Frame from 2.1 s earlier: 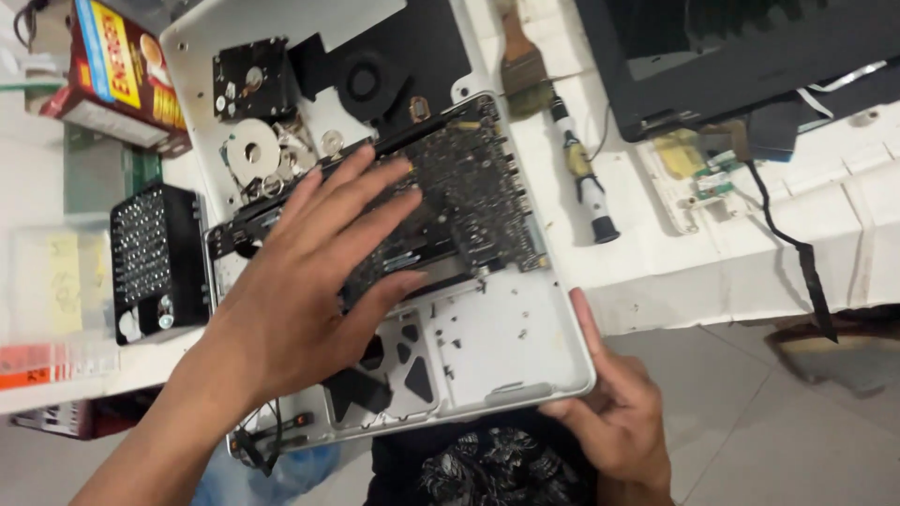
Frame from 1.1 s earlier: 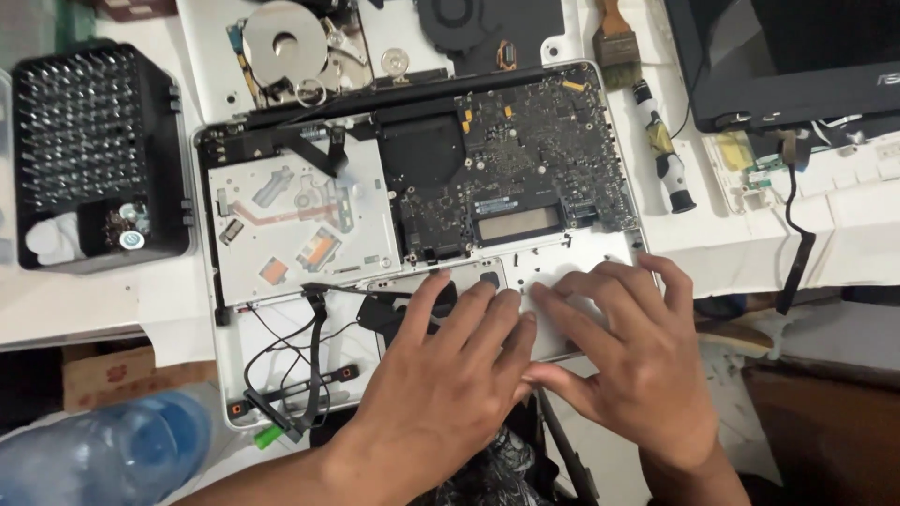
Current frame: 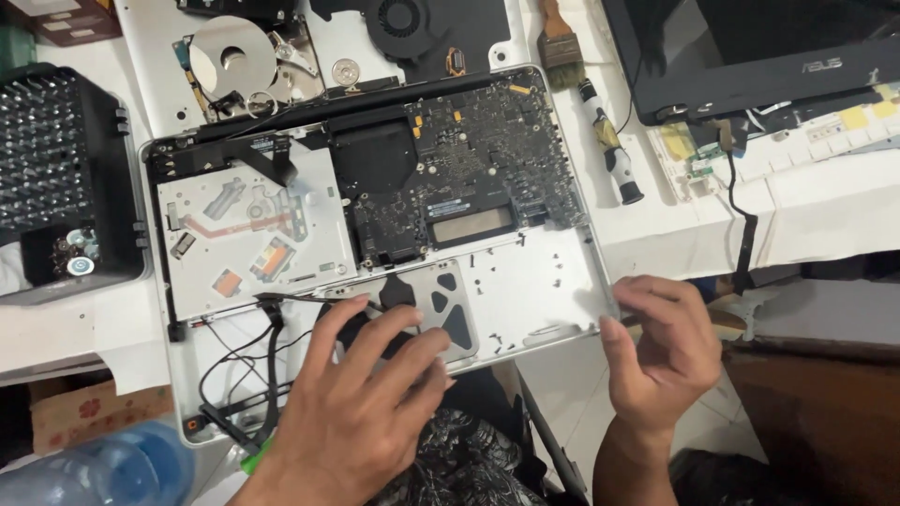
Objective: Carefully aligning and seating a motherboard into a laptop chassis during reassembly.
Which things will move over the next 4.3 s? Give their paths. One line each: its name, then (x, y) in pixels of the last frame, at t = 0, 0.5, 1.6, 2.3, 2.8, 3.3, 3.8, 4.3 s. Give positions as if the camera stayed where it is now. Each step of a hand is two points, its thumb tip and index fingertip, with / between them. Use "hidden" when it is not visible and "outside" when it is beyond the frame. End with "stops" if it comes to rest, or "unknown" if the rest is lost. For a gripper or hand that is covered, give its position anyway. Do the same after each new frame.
left hand: (427, 370)/(430, 378) (487, 386)/(460, 353) (519, 367)/(479, 333) (515, 369)/(475, 334) (519, 372)/(473, 336) (519, 370)/(472, 335) (513, 371)/(471, 336) (527, 383)/(476, 307)
right hand: (605, 312)/(616, 293) (581, 358)/(581, 259) (537, 376)/(533, 254) (508, 378)/(512, 263) (513, 364)/(520, 249) (495, 372)/(501, 258) (502, 396)/(508, 290) (532, 372)/(534, 263)

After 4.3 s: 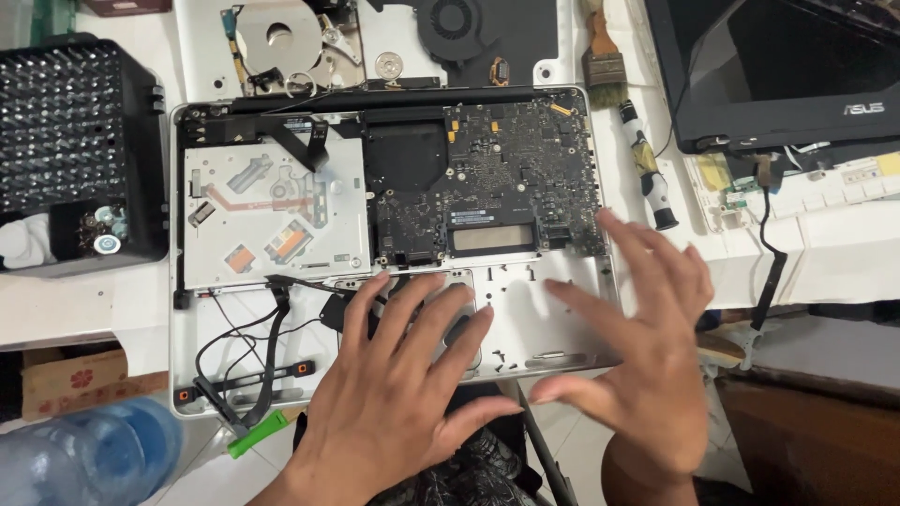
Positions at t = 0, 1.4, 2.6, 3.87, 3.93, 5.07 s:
black laptop motherboard: (495, 176) (505, 187) (508, 193) (488, 201) (484, 199) (441, 198)
left hand: (521, 406)/(481, 321) (573, 278)/(581, 193) (593, 268)/(603, 226) (580, 280)/(582, 242) (577, 282)/(575, 248) (517, 281)/(526, 224)
right hand: (529, 397)/(546, 285) (657, 300)/(625, 270) (664, 324)/(606, 292) (642, 344)/(580, 293) (643, 341)/(584, 292) unknown

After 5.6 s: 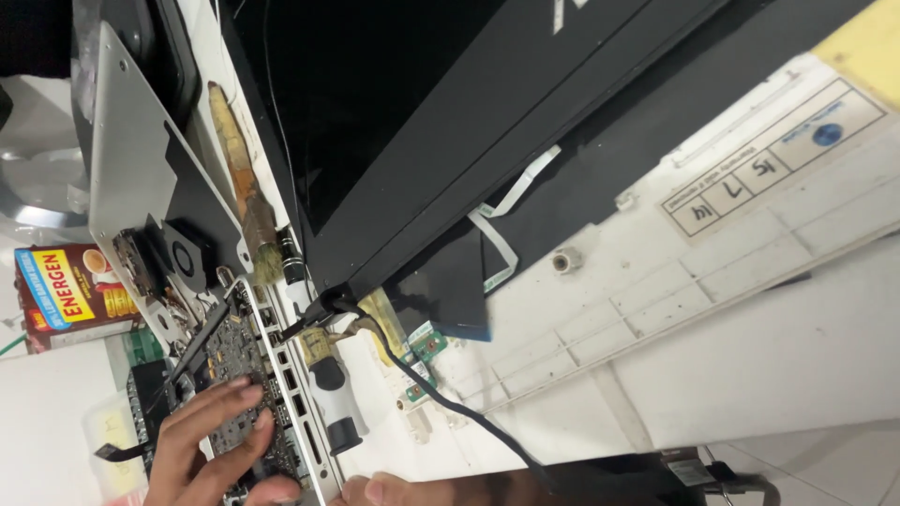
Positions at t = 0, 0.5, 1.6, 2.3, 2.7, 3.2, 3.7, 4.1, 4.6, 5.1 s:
black laptop motherboard: (236, 401) (241, 407) (255, 403) (222, 413) (204, 429) (208, 425) (224, 426) (227, 427) (241, 421) (253, 395)
left hand: (292, 466)/(279, 414) (293, 486)/(251, 368) (306, 492)/(268, 351) (258, 497)/(210, 370) (223, 502)/(214, 386) (216, 495)/(214, 391) (266, 495)/(248, 390) (277, 496)/(269, 383) outside/(263, 386) (276, 490)/(285, 382)

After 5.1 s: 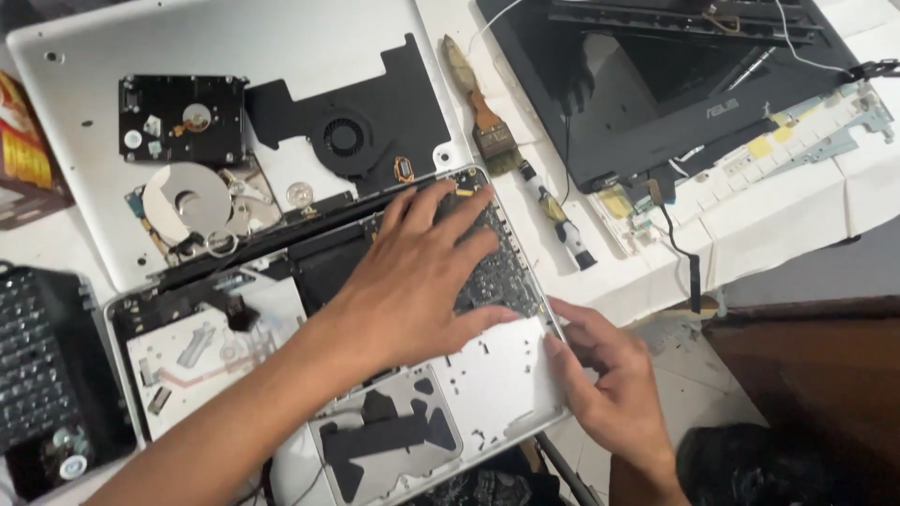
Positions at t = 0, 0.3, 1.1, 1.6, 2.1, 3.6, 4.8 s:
left hand: (516, 320)/(497, 250) (506, 315)/(494, 249) (510, 317)/(486, 261) (513, 327)/(521, 281) (516, 321)/(522, 280) (486, 321)/(452, 204) (470, 326)/(445, 199)
right hand: (551, 345)/(542, 303) (551, 337)/(548, 307) (547, 334)/(547, 313) (547, 331)/(543, 311) (547, 332)/(544, 311) (542, 341)/(558, 296) (538, 329)/(546, 309)

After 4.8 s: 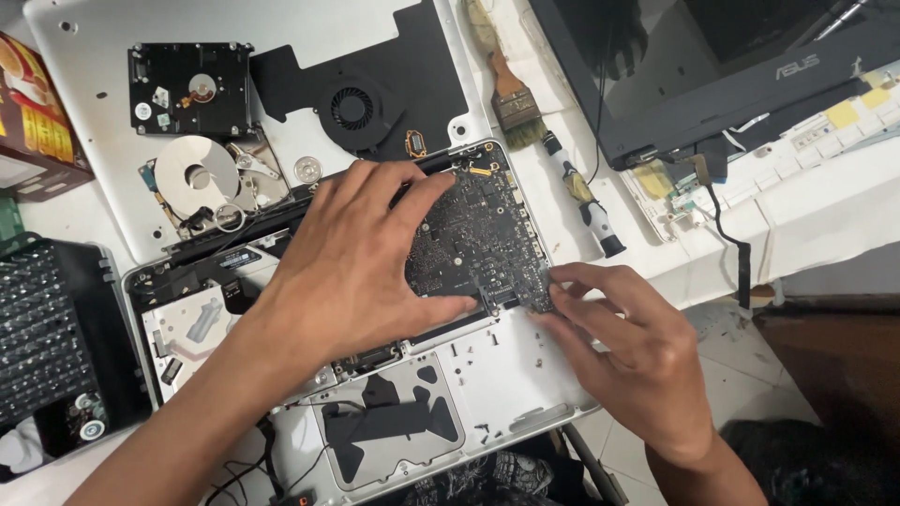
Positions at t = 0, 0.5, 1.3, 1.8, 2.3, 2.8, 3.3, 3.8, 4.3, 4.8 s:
right hand: (539, 320)/(548, 299) (537, 322)/(558, 304) (537, 319)/(558, 312) (530, 326)/(557, 323) (528, 322)/(552, 304) (534, 321)/(555, 306) (550, 319)/(556, 297) (549, 320)/(559, 296) (543, 321)/(555, 292) (533, 325)/(550, 300)

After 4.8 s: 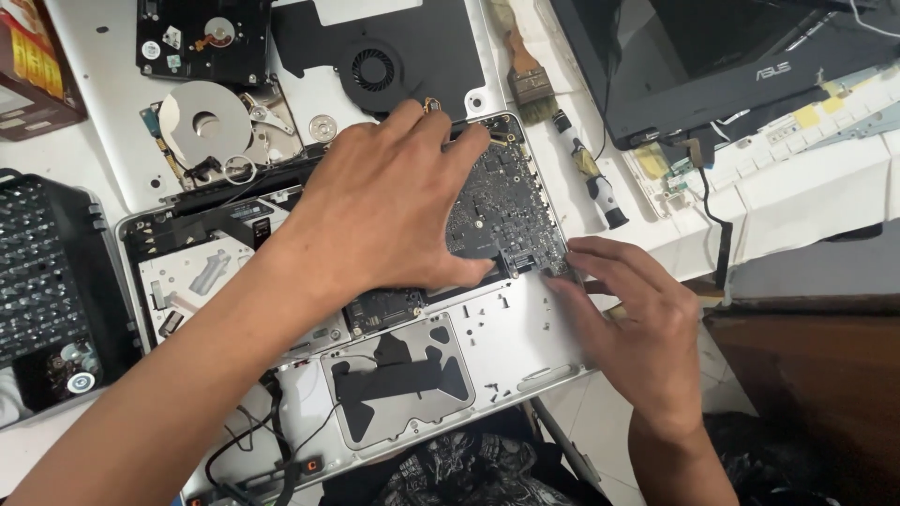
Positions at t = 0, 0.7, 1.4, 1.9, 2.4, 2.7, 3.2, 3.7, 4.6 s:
black laptop motherboard: (467, 214) (468, 197) (437, 177) (467, 147) (459, 145) (453, 129) (442, 126) (439, 121) (432, 117)
left hand: (487, 274)/(470, 136) (494, 254)/(461, 122) (391, 207)/(406, 116) (371, 247)/(353, 123) (383, 189)/(368, 120) (381, 168)/(365, 145) (380, 164)/(345, 128) stops
right hand: (549, 284)/(566, 260) (548, 261)/(583, 224) (585, 174)/(603, 163) (597, 176)/(613, 158) (563, 172)/(591, 146) (588, 141)/(623, 103) (506, 186)/(499, 171) (514, 189)/(517, 154) (462, 229)/(486, 174)

